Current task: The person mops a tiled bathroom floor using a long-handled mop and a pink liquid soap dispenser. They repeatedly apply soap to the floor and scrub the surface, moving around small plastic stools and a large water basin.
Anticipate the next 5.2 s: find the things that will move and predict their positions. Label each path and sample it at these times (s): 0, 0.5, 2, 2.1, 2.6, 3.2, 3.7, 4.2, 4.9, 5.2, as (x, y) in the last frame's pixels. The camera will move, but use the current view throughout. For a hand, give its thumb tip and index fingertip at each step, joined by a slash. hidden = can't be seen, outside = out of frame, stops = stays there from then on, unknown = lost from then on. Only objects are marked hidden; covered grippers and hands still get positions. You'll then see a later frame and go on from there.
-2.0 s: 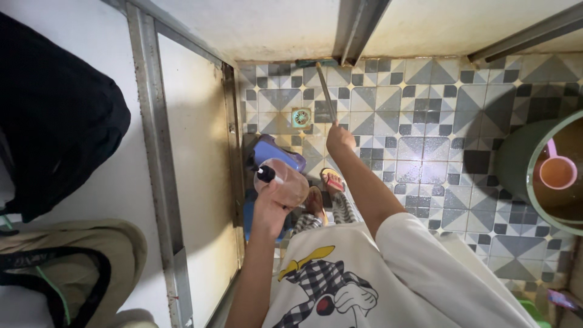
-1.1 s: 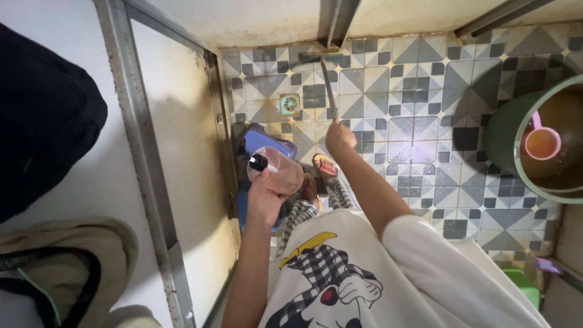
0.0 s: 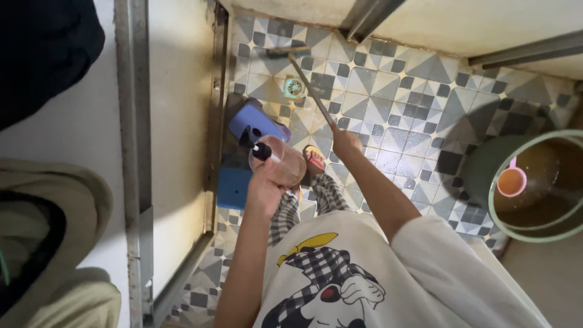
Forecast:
long-handled scrub mop: (310, 89) (296, 113) (295, 141) (292, 138) (293, 173) (298, 170) (299, 156) (293, 144) (285, 127) (290, 135)
pink soap pump bottle: (278, 161) (264, 169) (258, 196) (258, 203) (253, 238) (255, 229) (261, 220) (262, 210) (260, 207) (260, 203)
left hand: (266, 162)/(276, 154) (252, 171)/(261, 162) (248, 202)/(253, 186) (247, 205)/(255, 193) (243, 238)/(259, 230) (243, 229)/(254, 217) (249, 223)/(259, 209) (250, 212)/(260, 200) (248, 209)/(256, 200) (247, 205)/(258, 196)
right hand: (340, 139)/(332, 122) (331, 162)/(322, 142) (325, 185)/(322, 168) (317, 181)/(315, 166) (324, 223)/(318, 204) (325, 221)/(322, 201) (327, 209)/(322, 189) (317, 197)/(314, 177) (305, 180)/(304, 159) (298, 190)/(310, 172)

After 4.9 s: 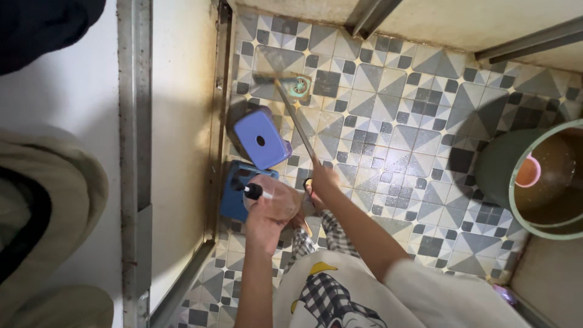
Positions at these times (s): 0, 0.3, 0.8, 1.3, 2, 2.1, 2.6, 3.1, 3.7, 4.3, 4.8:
long-handled scrub mop: (294, 118) (300, 125) (295, 127) (296, 130) (282, 73) (294, 96) (297, 59) (311, 96) (320, 137) (317, 143) (324, 141)
pink soap pump bottle: (271, 199) (272, 194) (271, 195) (268, 201) (266, 199) (266, 199) (268, 197) (270, 198) (274, 204) (272, 211) (272, 223)
left hand: (259, 200)/(266, 192) (258, 196)/(269, 187) (258, 199)/(269, 188) (255, 204)/(262, 190) (251, 203)/(261, 196) (252, 203)/(260, 196) (253, 201)/(261, 194) (255, 200)/(262, 190) (260, 206)/(269, 196) (257, 216)/(268, 202) (256, 227)/(268, 211)
right hand: (316, 175)/(314, 153) (310, 185)/(321, 165) (310, 186)/(314, 161) (319, 188)/(319, 165) (309, 127)/(304, 110) (320, 155)/(316, 130) (316, 109)/(314, 93) (329, 153)/(329, 134) (343, 190)/(345, 173) (339, 193)/(337, 175) (347, 193)/(344, 174)

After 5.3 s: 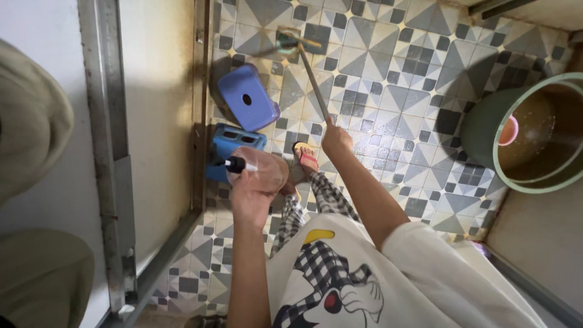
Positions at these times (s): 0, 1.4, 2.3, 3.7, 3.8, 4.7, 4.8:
long-handled scrub mop: (313, 81) (328, 102) (303, 144) (326, 121) (327, 112) (329, 127) (328, 117)
pink soap pump bottle: (259, 169) (256, 165) (262, 194) (286, 184) (288, 186) (286, 181) (286, 180)
left hand: (243, 174)/(251, 158) (239, 167)/(253, 156) (249, 194)/(260, 185) (274, 183)/(284, 176) (276, 186)/(285, 178) (277, 181)/(286, 172) (276, 180)/(285, 172)
right hand: (331, 134)/(331, 117) (343, 157)/(346, 139) (314, 193)/(317, 173) (332, 179)/(336, 159) (333, 164)/(336, 145) (333, 187)/(339, 165) (333, 178)/(338, 154)

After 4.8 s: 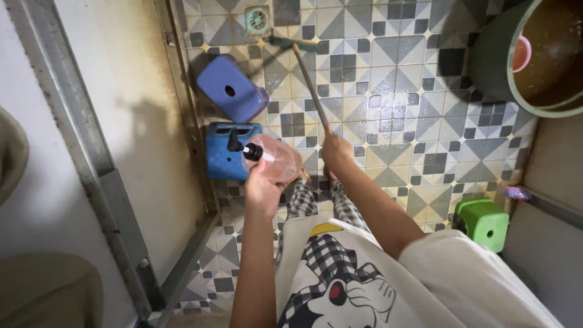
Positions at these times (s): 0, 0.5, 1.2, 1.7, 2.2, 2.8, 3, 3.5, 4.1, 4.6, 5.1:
long-handled scrub mop: (310, 86) (319, 102) (333, 107) (359, 127) (373, 103) (367, 88) (368, 130) (361, 129) (336, 184) (335, 185) (340, 189)
pink soap pump bottle: (271, 159) (279, 161) (302, 167) (332, 179) (355, 178) (331, 168) (329, 169) (322, 188) (293, 236) (295, 245) (299, 256)
left hand: (259, 160)/(269, 150) (266, 163)/(276, 153) (290, 171)/(297, 159) (320, 180)/(327, 171) (347, 181)/(346, 168) (321, 169)/(324, 160) (318, 173)/(324, 161) (312, 190)/(314, 178) (288, 239)/(290, 222) (289, 250)/(295, 234) (293, 263)/(296, 242)
right hand: (329, 149)/(331, 123) (333, 163)/(341, 144) (349, 163)/(352, 140) (378, 178)/(377, 158) (384, 148)/(384, 138) (379, 135)/(380, 133) (383, 176)/(382, 159) (373, 173)/(375, 165) (337, 222)/(346, 208) (331, 232)/(341, 220) (340, 236)/(350, 218)

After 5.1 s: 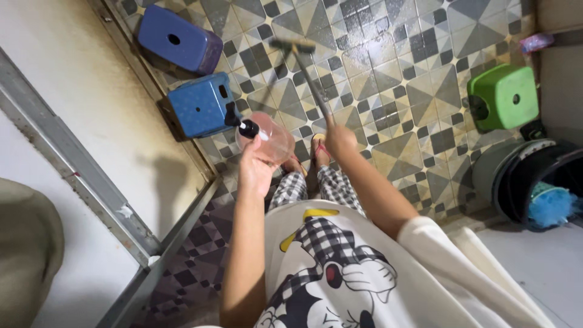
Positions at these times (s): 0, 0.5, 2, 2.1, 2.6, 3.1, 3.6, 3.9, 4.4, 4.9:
long-handled scrub mop: (310, 81) (309, 87) (341, 85) (338, 71) (332, 61) (320, 73) (296, 96) (274, 68) (262, 88) (275, 107)
pink soap pump bottle: (265, 138) (272, 142) (291, 141) (292, 140) (282, 135) (282, 136) (272, 145) (259, 152) (248, 156) (249, 158)
left hand: (255, 140)/(262, 130) (261, 145)/(268, 136) (281, 142)/(286, 134) (281, 141)/(286, 133) (271, 136)/(278, 128) (270, 138)/(278, 131) (260, 148)/(269, 141) (246, 155)/(257, 147) (235, 161)/(249, 149) (237, 162)/(248, 150)
right hand: (328, 133)/(333, 112) (332, 140)/(332, 120) (358, 140)/(359, 119) (351, 121)/(354, 104) (352, 113)/(354, 94) (343, 126)/(343, 108) (330, 148)/(325, 124) (303, 118)/(300, 103) (297, 136)/(291, 115) (311, 151)/(306, 133)

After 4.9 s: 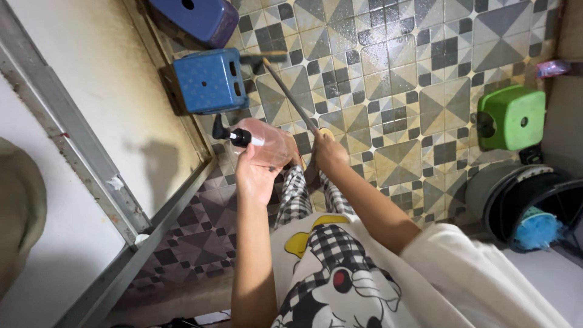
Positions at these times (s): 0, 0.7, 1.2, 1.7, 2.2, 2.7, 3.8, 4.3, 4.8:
long-handled scrub mop: (289, 94) (305, 59) (310, 67) (327, 86) (356, 94) (407, 84) (447, 74) (417, 93) (379, 119)
pink soap pump bottle: (261, 144) (264, 146) (261, 140) (262, 141) (286, 138) (332, 130) (398, 107) (382, 113) (335, 120)
left hand: (249, 147)/(259, 136) (250, 150)/(259, 138) (247, 144)/(257, 132) (246, 141)/(260, 132) (272, 134)/(281, 127) (323, 127)/(329, 122) (395, 102)/(390, 97) (379, 105)/(378, 105) (331, 110)/(334, 109)
right hand: (320, 146)/(318, 126) (322, 117)/(325, 98) (325, 125)/(330, 103) (333, 146)/(343, 126) (348, 139)/(353, 134) (391, 138)/(397, 125) (423, 123)/(434, 107) (402, 143)/(408, 128) (357, 164)/(370, 151)

